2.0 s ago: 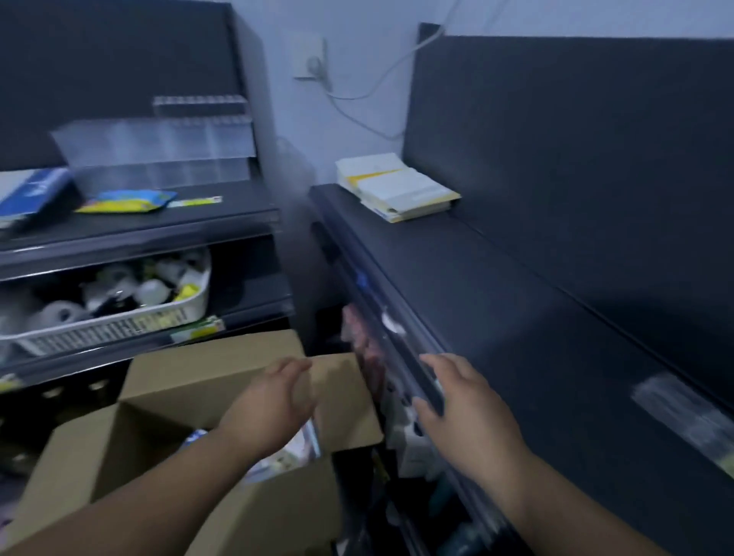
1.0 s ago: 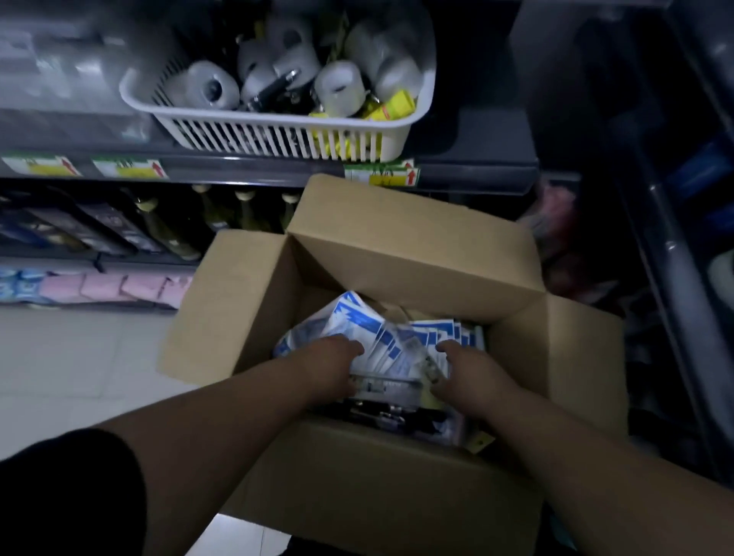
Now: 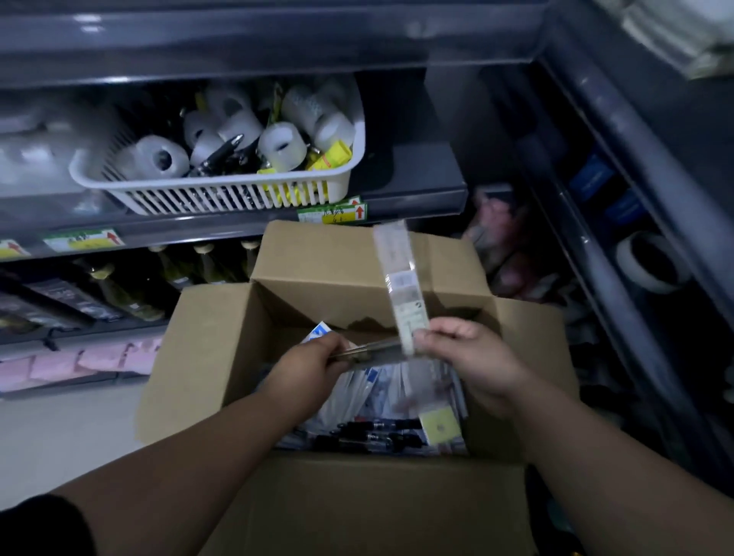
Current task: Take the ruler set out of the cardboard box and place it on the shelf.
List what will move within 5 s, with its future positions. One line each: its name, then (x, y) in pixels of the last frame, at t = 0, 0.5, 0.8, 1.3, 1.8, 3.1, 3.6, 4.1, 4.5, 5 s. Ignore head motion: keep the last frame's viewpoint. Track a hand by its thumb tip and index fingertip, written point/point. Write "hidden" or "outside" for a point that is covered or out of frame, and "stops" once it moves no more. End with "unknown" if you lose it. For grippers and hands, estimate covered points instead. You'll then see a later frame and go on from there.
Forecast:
clear packaged ruler with yellow tab: (365, 351) (490, 307) outside hidden hidden outside outside outside hidden hidden
clear packaged ruler with yellow tab: (411, 321) (640, 339) outside hidden hidden outside outside outside hidden hidden
left hand: (349, 359)/(348, 355) (421, 320)/(434, 317) outside unknown
right hand: (413, 335)/(406, 336) (629, 343)/(614, 298) outside unknown

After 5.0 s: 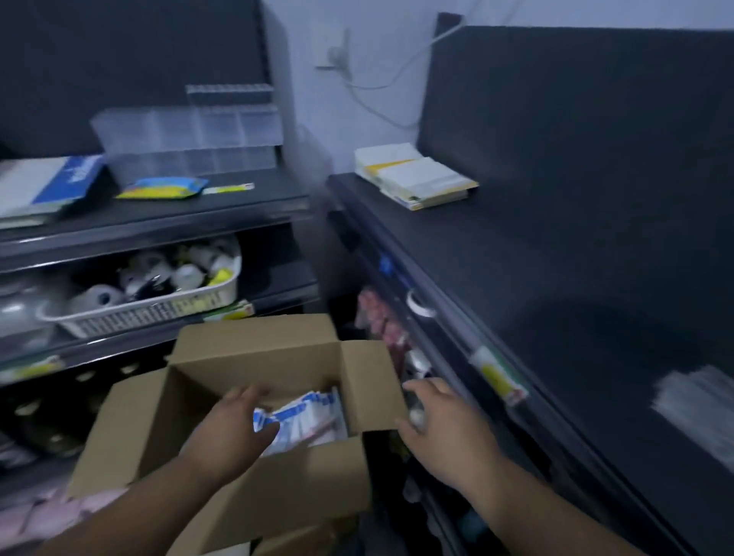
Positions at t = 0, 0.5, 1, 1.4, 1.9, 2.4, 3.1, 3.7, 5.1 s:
small stack of blue-and-white ruler set packs: (625, 467) (625, 467) (237, 437) (246, 438) (242, 405) (285, 352) (533, 359) (609, 312) (556, 278)
left hand: (276, 423)/(272, 388) (207, 426)/(207, 393) (228, 430)/(206, 404) (243, 433)/(237, 423) (234, 384)/(239, 379) (260, 342)/(274, 333) (560, 327)/(546, 321) (589, 295)/(580, 259) (528, 291)/(519, 262)
right hand: (393, 411)/(400, 373) (284, 411)/(293, 379) (270, 423)/(274, 397) (263, 432)/(267, 404) (242, 406)/(241, 402) (285, 346)/(280, 345) (539, 342)/(541, 319) (644, 333)/(640, 326) (524, 304)/(544, 280)

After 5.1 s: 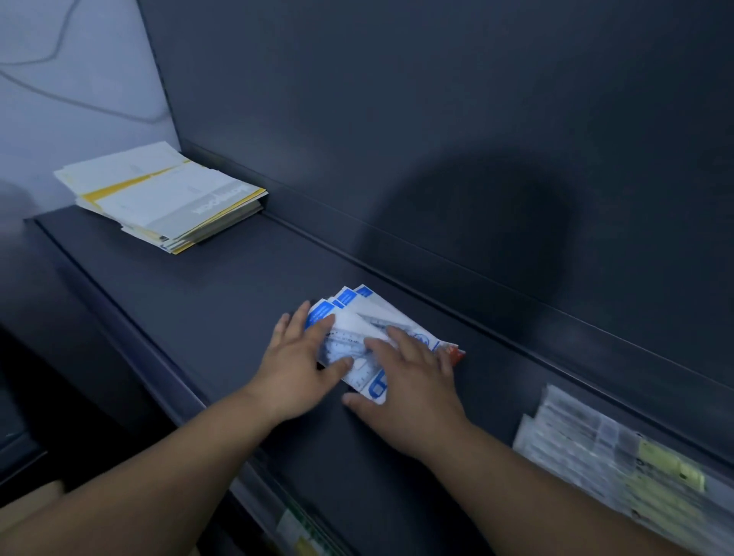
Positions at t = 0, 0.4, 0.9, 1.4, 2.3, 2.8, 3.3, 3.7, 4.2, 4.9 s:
small stack of blue-and-white ruler set packs: (373, 340) (393, 325) (389, 325) (402, 310) stops
left hand: (349, 353)/(332, 308) (366, 336)/(358, 298) (354, 356)/(350, 315) outside/(67, 513) outside outside outside outside outside outside
right hand: (345, 388)/(364, 331) (368, 362)/(379, 321) (377, 371)/(379, 333) (228, 498)/(228, 422) outside outside outside outside outside outside

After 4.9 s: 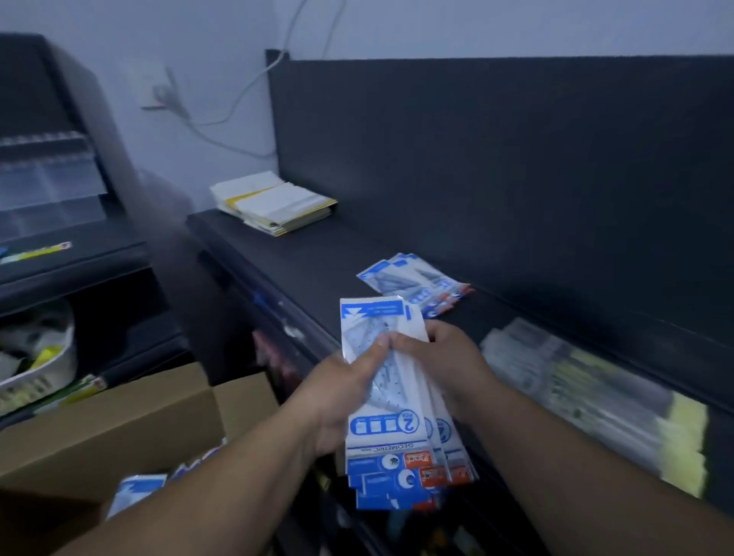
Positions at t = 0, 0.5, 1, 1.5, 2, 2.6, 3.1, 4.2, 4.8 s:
thick stack of blue-and-white ruler set packs: (393, 401) (426, 340) (416, 313) (408, 330) (396, 311) (389, 335) (391, 346) (401, 292) (401, 292)
left hand: (389, 341)/(397, 355) (445, 310)/(437, 298) (389, 303)/(392, 280) (389, 275)/(382, 279) (382, 238)/(369, 249) (384, 282)/(369, 254) (395, 309)/(387, 270) (297, 332)/(287, 303) (111, 548)/(82, 506)
right hand: (387, 334)/(385, 330) (452, 354)/(454, 344) (444, 315)/(441, 297) (425, 319)/(429, 300) (402, 289)/(405, 288) (394, 279)/(416, 266) (399, 275)/(401, 263) (360, 297)/(357, 281) (276, 472)/(280, 416)

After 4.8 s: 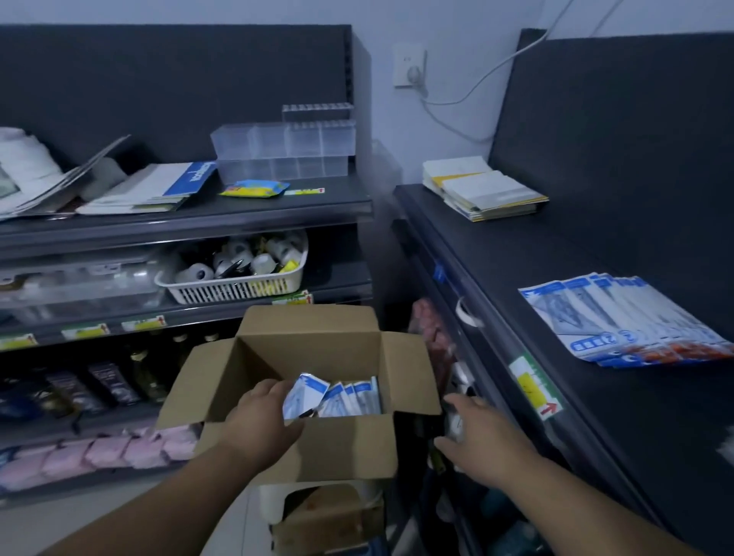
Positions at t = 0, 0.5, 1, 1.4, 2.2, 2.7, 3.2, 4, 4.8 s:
stack of blue-and-white ruler set packs: (333, 398) (333, 398) (316, 399) (320, 406) (320, 396) (319, 345) (309, 366) (305, 407) (328, 351)
left hand: (307, 416)/(296, 378) (261, 375)/(262, 360) (290, 392)/(282, 373) (297, 397)/(286, 384) (300, 387)/(299, 388) (300, 330)/(302, 328) (312, 343)/(316, 343) (303, 391)/(305, 387) (323, 340)/(327, 339)
right hand: (432, 432)/(443, 385) (337, 380)/(347, 363) (332, 397)/(345, 376) (338, 418)/(350, 379) (330, 392)/(331, 379) (333, 335)/(337, 323) (338, 335)/(336, 332) (356, 409)/(357, 396) (357, 334)/(359, 321)

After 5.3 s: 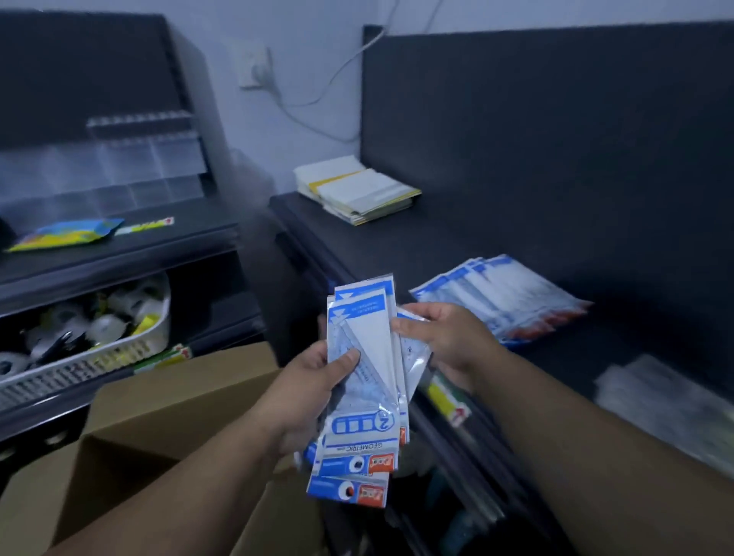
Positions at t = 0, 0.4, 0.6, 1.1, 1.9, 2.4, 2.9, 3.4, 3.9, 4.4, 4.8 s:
stack of blue-and-white ruler set packs: (364, 387) (563, 379) (593, 374) (573, 383) (467, 308) (446, 317) (468, 316) (465, 331) (465, 331) (460, 320) (450, 306)
left hand: (356, 350)/(363, 348) (547, 360)/(539, 339) (575, 349)/(493, 290) (546, 389)/(534, 333) (440, 277)/(435, 251) (450, 337)/(444, 286) (474, 313)/(450, 264) (487, 342)/(467, 282) (472, 311)/(450, 264) (454, 304)/(439, 270) (363, 355)/(353, 319)
right hand: (387, 327)/(394, 317) (554, 374)/(545, 363) (599, 393)/(606, 387) (598, 419)/(600, 394) (482, 324)/(484, 315) (445, 341)/(467, 312) (474, 335)/(513, 298) (492, 302)/(505, 282) (481, 308)/(497, 284) (448, 345)/(471, 299) (434, 341)/(436, 309)

